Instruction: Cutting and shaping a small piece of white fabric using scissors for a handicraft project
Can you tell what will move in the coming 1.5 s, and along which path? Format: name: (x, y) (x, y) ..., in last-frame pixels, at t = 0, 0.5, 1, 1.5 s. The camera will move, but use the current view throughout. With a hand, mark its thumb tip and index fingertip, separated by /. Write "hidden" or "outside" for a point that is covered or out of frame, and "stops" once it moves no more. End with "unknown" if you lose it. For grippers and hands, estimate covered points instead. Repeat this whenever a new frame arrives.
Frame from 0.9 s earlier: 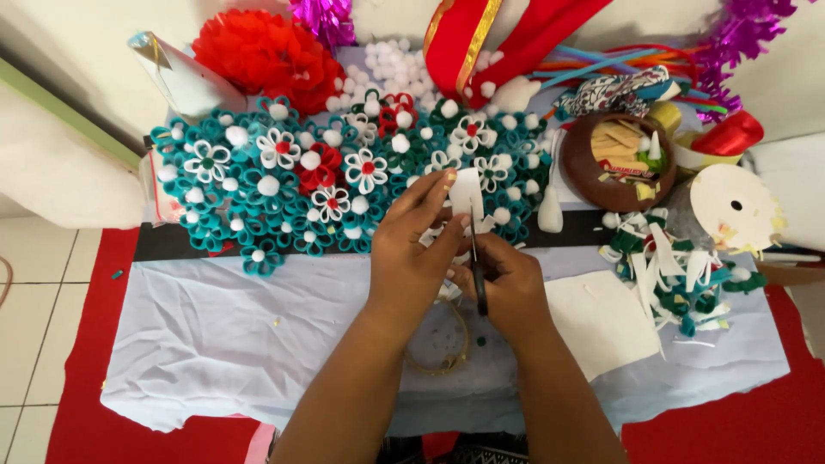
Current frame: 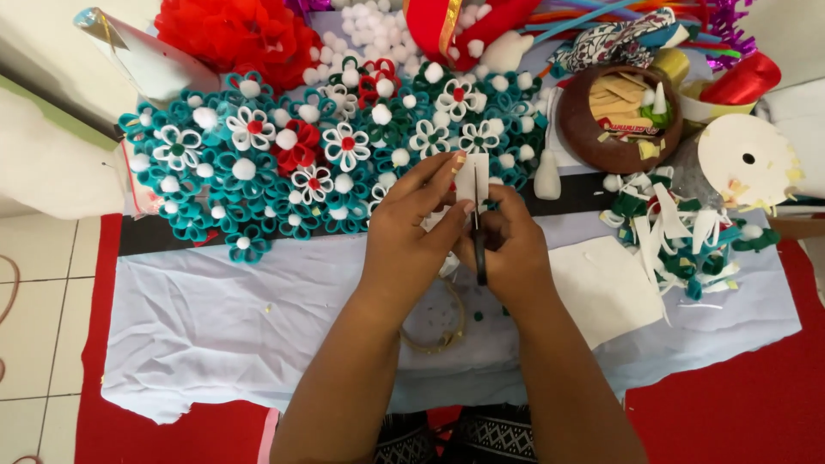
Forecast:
right hand: (455, 230)/(467, 195) (456, 225)/(467, 216) (467, 222)/(499, 161) (460, 225)/(469, 220)

